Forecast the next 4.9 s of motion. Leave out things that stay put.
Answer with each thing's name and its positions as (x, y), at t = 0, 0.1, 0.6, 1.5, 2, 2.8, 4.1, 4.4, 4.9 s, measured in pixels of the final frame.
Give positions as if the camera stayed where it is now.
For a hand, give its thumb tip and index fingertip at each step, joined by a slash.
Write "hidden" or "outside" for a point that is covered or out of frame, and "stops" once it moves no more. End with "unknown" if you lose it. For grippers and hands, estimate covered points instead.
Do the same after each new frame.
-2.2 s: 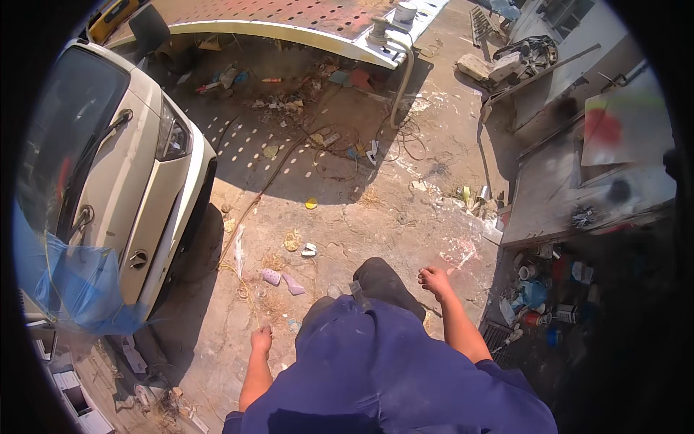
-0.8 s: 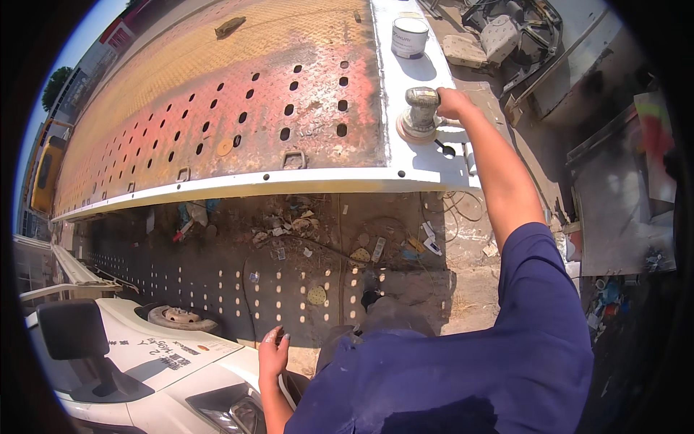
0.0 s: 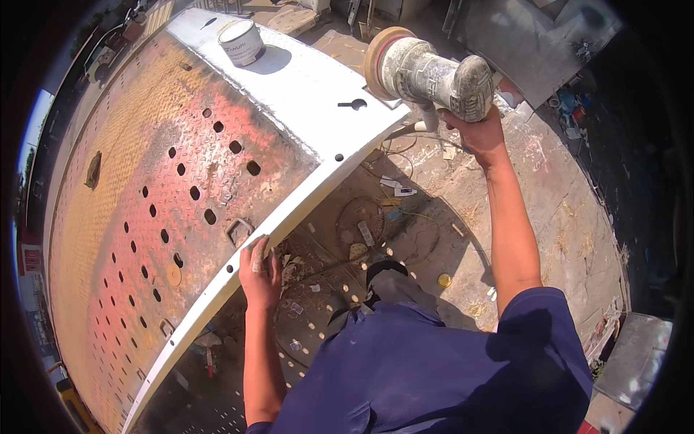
dusty orbital sander with hose: (425, 76) (464, 155) (381, 198) (430, 299) (419, 311) (439, 305) (425, 295) stops
yellow extension cable: hidden hidden (436, 247) (436, 247) (436, 247) (436, 247) (405, 231) (370, 280) (377, 305)
dark power cord: (399, 152) (399, 152) (399, 152) (399, 152) (354, 344) (330, 275) (354, 249) (356, 254) (375, 288)
left hand: (270, 253)/(265, 237) (270, 216)/(266, 200) (293, 202)/(279, 186) (287, 210)/(281, 187) (372, 316)/(373, 316) (297, 254)/(300, 249) (348, 257)/(349, 252) (349, 236)/(356, 244) (372, 326)/(369, 323)
right hand: (436, 116)/(440, 102) (457, 188)/(462, 173) (374, 217)/(372, 219) (424, 306)/(421, 306) (414, 326)/(409, 324) (435, 304)/(432, 304) (397, 246)/(397, 249) (365, 296)/(364, 298) (381, 266)/(369, 270)

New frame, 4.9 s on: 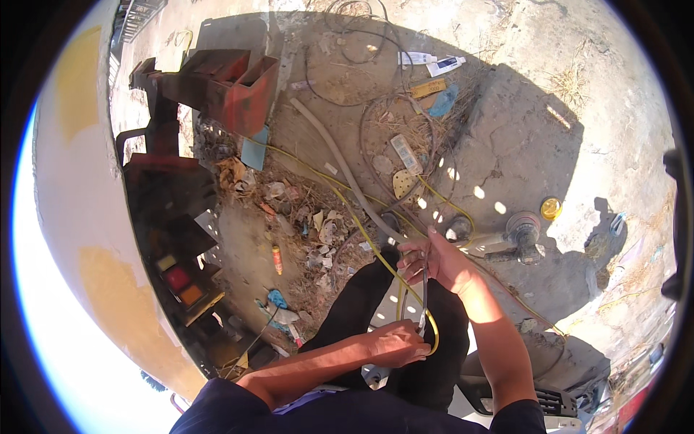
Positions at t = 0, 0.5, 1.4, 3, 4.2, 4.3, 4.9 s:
yellow extension cable: (428, 320) (425, 375) (387, 346) (462, 225) stops
dark power cord: (424, 284) (384, 320) (325, 364) (360, 383) (390, 279) (391, 279) (410, 286)
left hand: (421, 354)/(417, 350) (405, 410)/(404, 403) (275, 261)/(283, 264) (333, 403)/(343, 395) (264, 380)/(268, 371) (261, 387)/(263, 379) (309, 316)/(311, 304)
right hand: (428, 238)/(408, 248) (382, 322)/(391, 299) (382, 407)/(377, 389) (406, 317)/(358, 310) (477, 163)/(464, 164) (482, 163)/(471, 164) (454, 209)/(451, 199)

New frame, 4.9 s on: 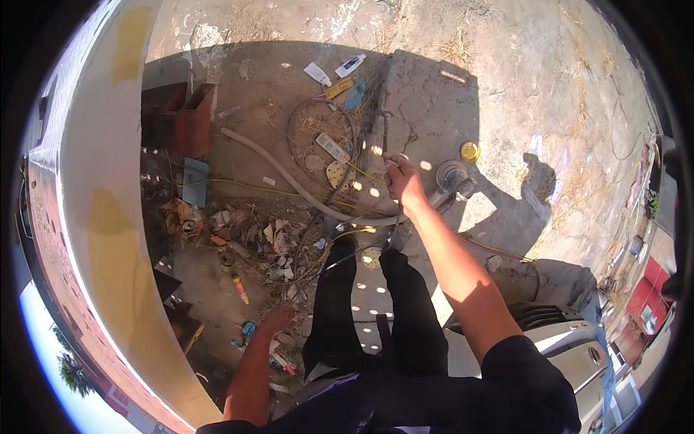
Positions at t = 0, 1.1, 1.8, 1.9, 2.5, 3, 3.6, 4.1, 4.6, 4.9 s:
dusty orbital sander with hose: (458, 181) (455, 173) (457, 175) (458, 175) (455, 173) (454, 174) (443, 201) (193, 205) (152, 138) (148, 105)
dark power cord: (374, 241) (309, 210) (313, 204) (316, 204) (324, 198) (323, 204) (325, 222) hidden hidden hidden
left hand: (297, 315)/(294, 306) (317, 153)/(318, 156) (322, 151)/(324, 156) (323, 152)/(325, 157) (322, 152)/(322, 156) (324, 149)/(321, 154) (331, 254)/(329, 252) (66, 252)/(52, 225) (95, 209)/(94, 187) (93, 213)/(93, 190)
right hand: (386, 162)/(381, 157) (446, 192)/(447, 194) (447, 198)/(448, 197) (447, 198)/(448, 197) (447, 196)/(447, 196) (445, 194)/(447, 194) (432, 217)/(434, 214) (290, 239)/(291, 215) (223, 182)/(220, 184) (223, 162)/(217, 167)

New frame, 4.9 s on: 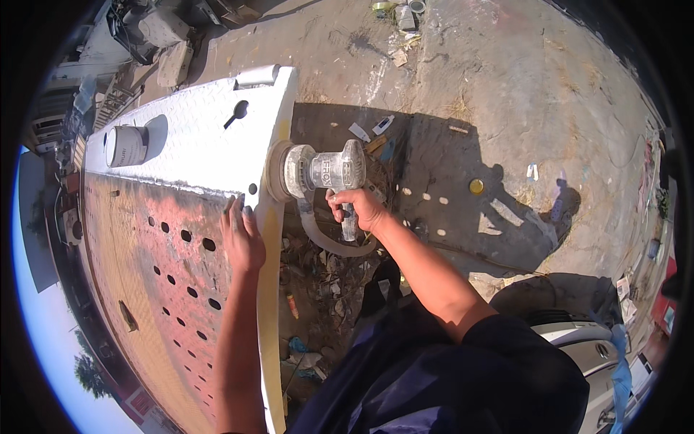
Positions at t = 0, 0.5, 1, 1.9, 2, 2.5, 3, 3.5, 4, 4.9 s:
dusty orbital sander with hose: (319, 170) (322, 169) (321, 162) (321, 161) (321, 162) (324, 143) (329, 116) (332, 108) (322, 154) (306, 238)
left hand: (247, 212)/(241, 200) (248, 215)/(242, 204) (247, 213)/(242, 202) (248, 214)/(243, 203) (248, 214)/(243, 203) (249, 214)/(244, 203) (249, 214)/(245, 203) (248, 213)/(245, 202) (241, 212)/(241, 198) (237, 259)/(236, 245)
right hand: (334, 197)/(328, 199) (334, 194)/(329, 195) (334, 190)/(330, 191) (334, 186)/(329, 188) (334, 188)/(329, 189) (338, 167)/(332, 168) (344, 138)/(339, 140) (346, 135)/(341, 138) (335, 184)/(329, 183) (322, 265)/(317, 262)

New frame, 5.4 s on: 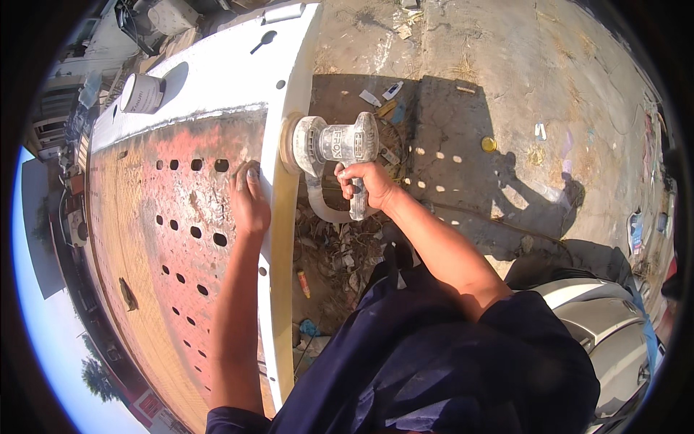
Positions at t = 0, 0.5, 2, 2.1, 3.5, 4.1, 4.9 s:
dusty orbital sander with hose: (331, 142) (327, 159) (327, 137) (326, 138) (334, 129) (334, 145) (336, 114)
right hand: (343, 175)/(338, 176) (341, 190)/(336, 189) (344, 165)/(339, 165) (343, 167)/(338, 167) (348, 159)/(342, 160) (348, 170)/(342, 170) (349, 143)/(344, 145)

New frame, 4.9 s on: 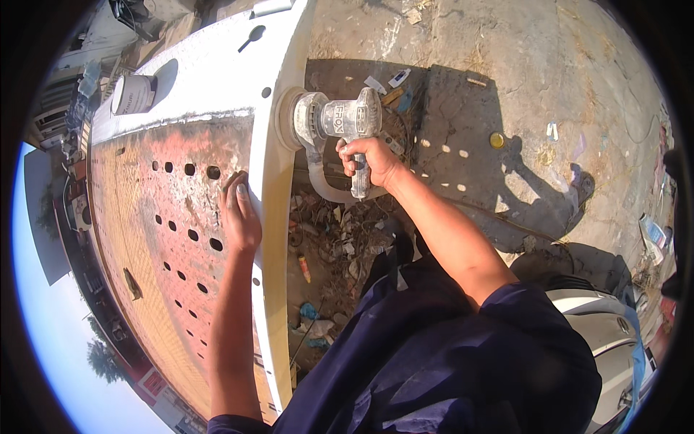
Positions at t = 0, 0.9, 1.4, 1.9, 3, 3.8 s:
dusty orbital sander with hose: (332, 118) (332, 124) (331, 137) (326, 158) stops
right hand: (345, 150)/(339, 151) (345, 156)/(340, 157) (344, 168)/(338, 168) (340, 190)/(335, 190) stops

